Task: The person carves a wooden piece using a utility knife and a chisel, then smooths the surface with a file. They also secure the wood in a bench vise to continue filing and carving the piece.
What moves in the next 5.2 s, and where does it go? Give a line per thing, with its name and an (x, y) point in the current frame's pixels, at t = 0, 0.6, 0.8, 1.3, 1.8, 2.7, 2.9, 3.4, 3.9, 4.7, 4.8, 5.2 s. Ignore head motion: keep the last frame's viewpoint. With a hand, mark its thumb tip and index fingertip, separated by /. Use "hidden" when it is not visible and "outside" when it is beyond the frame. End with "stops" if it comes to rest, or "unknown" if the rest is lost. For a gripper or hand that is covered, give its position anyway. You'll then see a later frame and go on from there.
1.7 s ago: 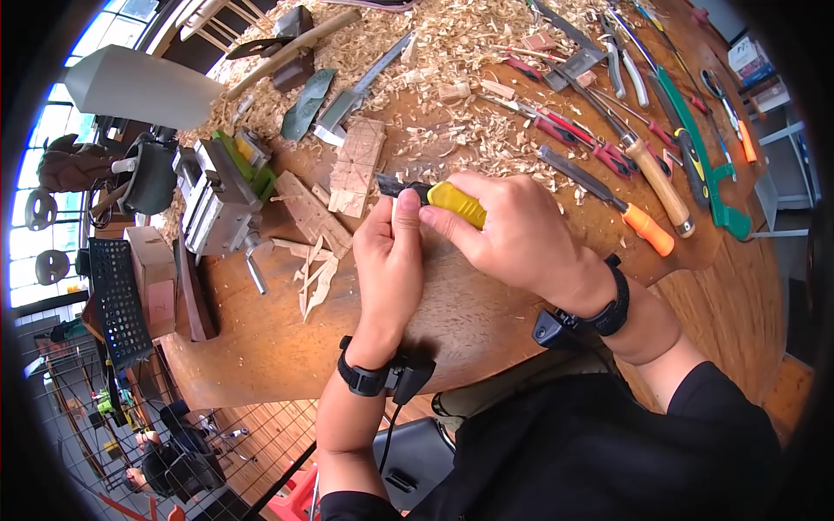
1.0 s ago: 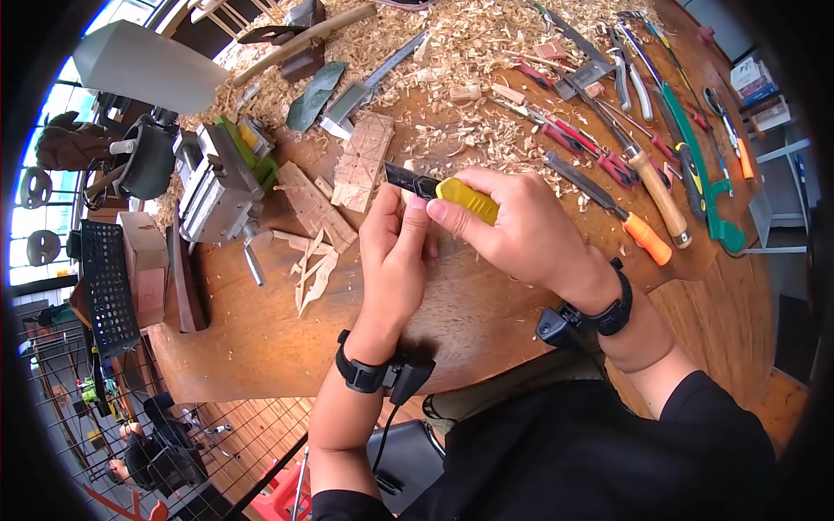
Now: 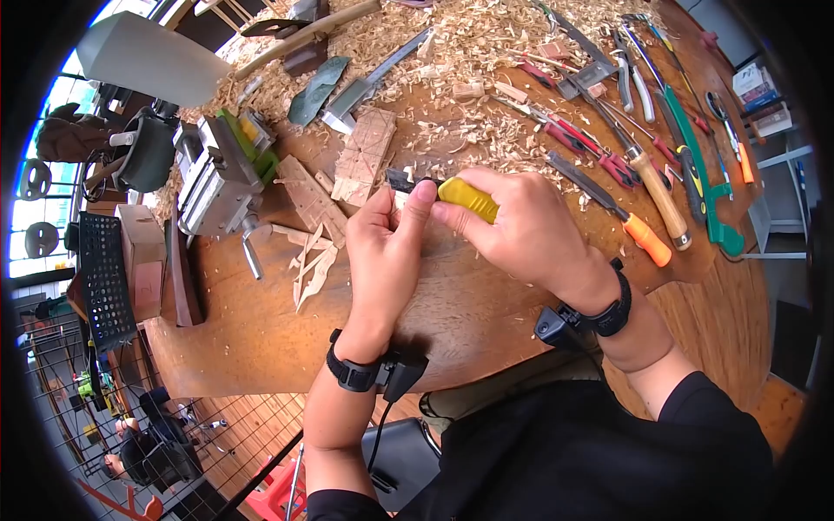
small tapered wooden piece: (401, 201) (395, 198) (398, 195) (404, 197) (400, 200) (407, 188) (405, 193) (417, 183) (414, 192) (410, 178) (416, 180) (411, 188)
yellow utility knife: (472, 201) (473, 196) (472, 198) (473, 200) (473, 200) (472, 202) (470, 204) (474, 202) (473, 205) (486, 176) (480, 182) (468, 204)
left hand: (428, 188)/(427, 213) (424, 182)/(419, 213) (417, 179)/(426, 199) (424, 189)/(434, 211) (427, 186)/(429, 217) (422, 186)/(429, 211) (423, 184)/(433, 206) (422, 183)/(435, 209) (429, 184)/(426, 227) (417, 182)/(436, 191) (405, 183)/(436, 190) (395, 193)/(422, 193)
right hand: (440, 211)/(465, 197) (436, 205)/(462, 199) (440, 210)/(463, 196) (443, 214)/(461, 190) (440, 211)/(465, 198) (441, 212)/(466, 196) (439, 214)/(466, 202) (441, 209)/(466, 197) (442, 212)/(472, 208) (450, 176)/(470, 175) (443, 184)/(462, 179) (428, 216)/(452, 206)

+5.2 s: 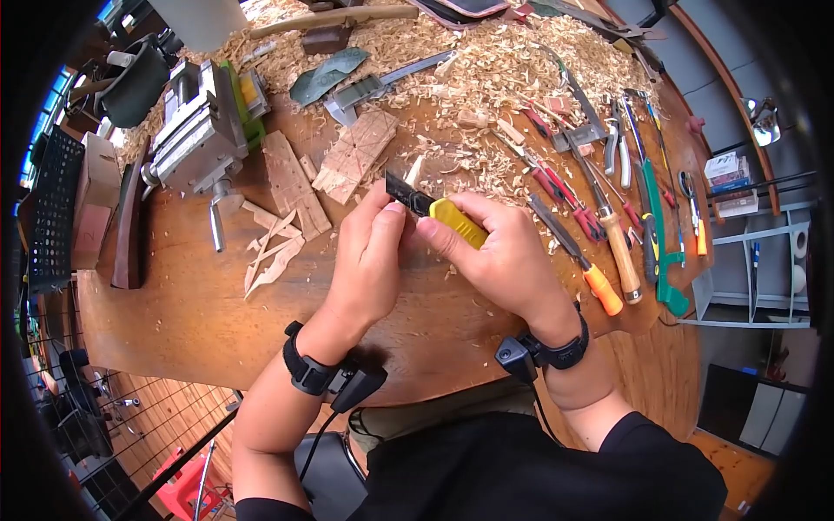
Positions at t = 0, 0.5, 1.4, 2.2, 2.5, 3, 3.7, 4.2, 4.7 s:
small tapered wooden piece: (407, 195) (401, 203) (396, 208) (398, 208) (395, 209) (384, 195) (427, 236) (399, 219) (405, 196)
yellow utility knife: (461, 224) (463, 225) (469, 222) (467, 223) (465, 223) (491, 198) (492, 219) (474, 214) (467, 222)
left hand: (392, 196)/(414, 203) (425, 198)/(413, 213) (428, 200)/(391, 224) (430, 202)/(392, 231) (429, 200)/(391, 229) (421, 185)/(397, 220) (399, 205)/(454, 235) (398, 199)/(417, 197) (400, 195)/(420, 194)
right hand: (423, 226)/(442, 223) (427, 229)/(448, 221) (435, 224)/(455, 223) (435, 226)/(461, 228) (433, 224)/(459, 226) (464, 186)/(476, 210) (462, 213)/(447, 204) (446, 213)/(449, 215) (437, 228)/(451, 212)

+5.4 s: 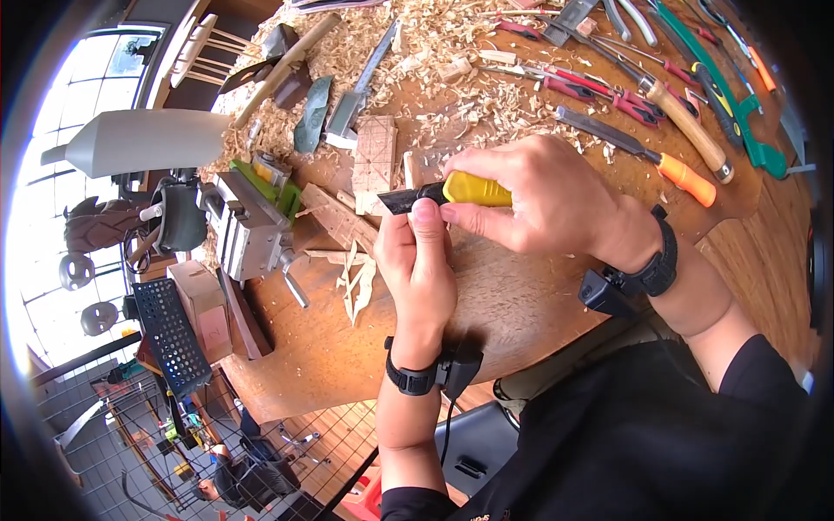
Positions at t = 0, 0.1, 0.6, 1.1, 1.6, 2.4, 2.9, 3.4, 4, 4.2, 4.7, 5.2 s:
small tapered wooden piece: (413, 189) (413, 189) (415, 202) (407, 207) (425, 202) (413, 194) (413, 207) (426, 204) (405, 185) (409, 194) (414, 207) (396, 221)
yellow utility knife: (481, 191) (480, 189) (481, 185) (499, 140) (491, 156) (481, 187) (481, 187) (489, 141) (482, 189) (487, 179) (486, 181) (480, 191)
left hand: (411, 197)/(443, 215) (408, 196)/(435, 231) (422, 186)/(443, 223) (416, 187)/(440, 219) (392, 190)/(440, 179) (411, 192)/(432, 193) (423, 185)/(441, 201) (407, 190)/(428, 181) (402, 197)/(401, 169) (391, 209)/(380, 182) (388, 224)/(386, 201) (324, 221)/(378, 195)
right hand: (453, 214)/(472, 186) (455, 214)/(476, 187) (458, 204)/(476, 177) (463, 154)/(492, 154) (454, 164)/(476, 160) (448, 209)/(474, 190) (453, 207)/(481, 188) (453, 154)/(483, 173) (436, 215)/(432, 186) (441, 218)/(449, 191) (439, 214)/(444, 188) (434, 230)/(450, 211)

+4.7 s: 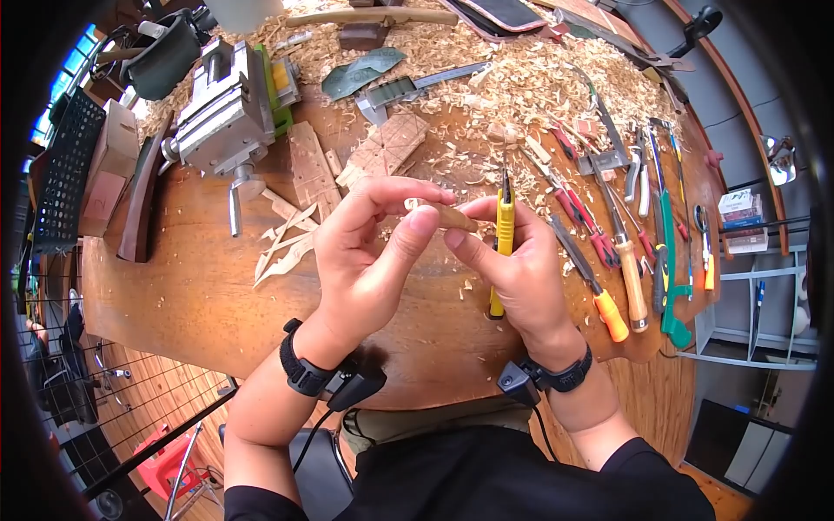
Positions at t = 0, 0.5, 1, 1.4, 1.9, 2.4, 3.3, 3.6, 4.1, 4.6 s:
small tapered wooden piece: (442, 215) (413, 215) (419, 196) (434, 185) (456, 208) (474, 254) (462, 259) (465, 253) (467, 260) (456, 292)
yellow utility knife: (504, 234) (498, 238) (508, 233) (507, 233) (515, 223) (513, 274) (511, 294) (523, 264) (529, 241) (543, 248)
left hand: (425, 214)/(432, 194) (353, 165)/(414, 182) (369, 165)/(439, 174) (442, 203)/(472, 190) (459, 217)/(469, 212) (489, 259)/(485, 265) (476, 260)/(465, 271) (481, 259)/(470, 258) (476, 272)/(471, 239) (458, 303)/(459, 275)
right hand: (450, 235)/(462, 217) (439, 245)/(455, 238) (458, 229)/(461, 233) (470, 219)/(466, 220) (492, 217)/(511, 215) (506, 274)/(527, 271) (508, 288)/(527, 295) (523, 271)/(543, 263) (532, 249)/(547, 241) (600, 309)/(614, 294)

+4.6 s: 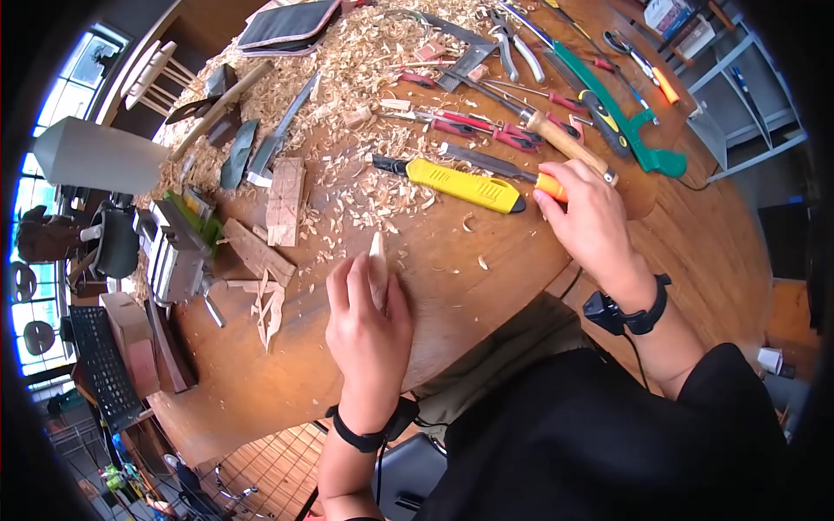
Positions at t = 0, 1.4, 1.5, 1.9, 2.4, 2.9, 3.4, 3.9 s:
small tapered wooden piece: (378, 270) (401, 284) (400, 283) (394, 282) (391, 282) (394, 283) (391, 284) (388, 279)
orange-handled chisel: (525, 176) (468, 312) (466, 313) (461, 313) (457, 311) stops
left hand: (388, 276)/(369, 256) (440, 313)/(395, 289) (438, 314)/(395, 289) (435, 313)/(395, 289) (440, 310)/(394, 288) stops
right hand: (542, 194)/(549, 171) (481, 349)/(458, 310) (482, 350)/(457, 311) (469, 348)/(444, 306) (472, 344)/(448, 306) (471, 346)/(452, 304) (469, 344)/(445, 304) (469, 346)/(442, 308)

